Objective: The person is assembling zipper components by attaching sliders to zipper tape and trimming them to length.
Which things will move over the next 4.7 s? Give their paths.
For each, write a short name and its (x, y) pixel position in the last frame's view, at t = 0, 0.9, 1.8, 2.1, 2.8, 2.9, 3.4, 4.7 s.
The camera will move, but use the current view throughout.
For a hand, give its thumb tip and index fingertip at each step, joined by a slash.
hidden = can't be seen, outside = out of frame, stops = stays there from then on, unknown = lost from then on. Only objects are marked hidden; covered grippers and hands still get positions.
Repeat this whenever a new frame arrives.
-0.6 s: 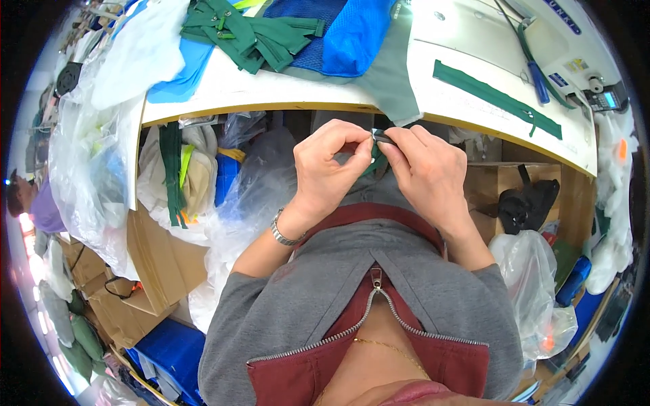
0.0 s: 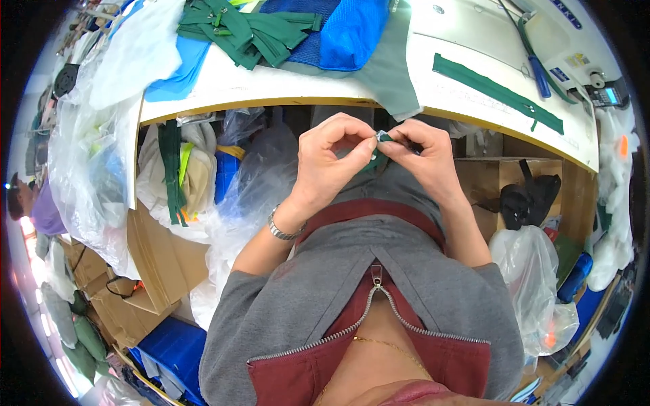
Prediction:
green zipper tape with white tag: (378, 155) (363, 164) (370, 163) (366, 163) (362, 164) stops
black thread snips: (408, 145) (386, 146) (379, 147) (380, 145) (395, 164) (403, 166) (382, 154) (392, 156)
left hand: (371, 142)/(369, 138) (363, 138)/(365, 137) (366, 147)/(362, 146) (364, 142)/(363, 144) (355, 140)/(354, 141) (351, 138)/(354, 140) (355, 139)/(357, 140) (357, 136)/(356, 138)
right hand: (386, 151)/(387, 137) (389, 158)/(396, 140) (384, 157)/(397, 154) (381, 153)/(390, 148) (373, 169)/(381, 160) (377, 170)/(383, 161) (385, 164)/(394, 151) (372, 163)/(381, 153)

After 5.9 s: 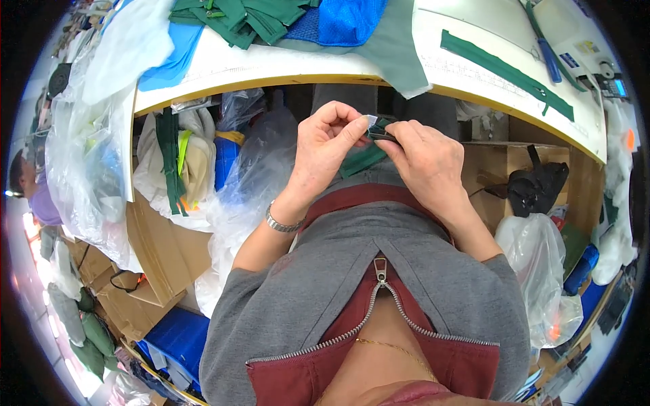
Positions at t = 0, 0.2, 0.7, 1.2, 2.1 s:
green zipper tape with white tag: (365, 154) (365, 154) (372, 150) (370, 153) (451, 162)
black thread snips: (384, 136) (383, 134) (409, 138) (400, 145) (475, 158)
left hand: (363, 121)/(362, 122) (366, 125)/(364, 124) (357, 123)/(356, 123) (371, 131)/(368, 122) (437, 166)/(439, 161)
right hand: (388, 146)/(396, 136) (385, 145)/(399, 139) (387, 140)/(393, 135) (377, 151)/(387, 144) (452, 155)/(452, 155)

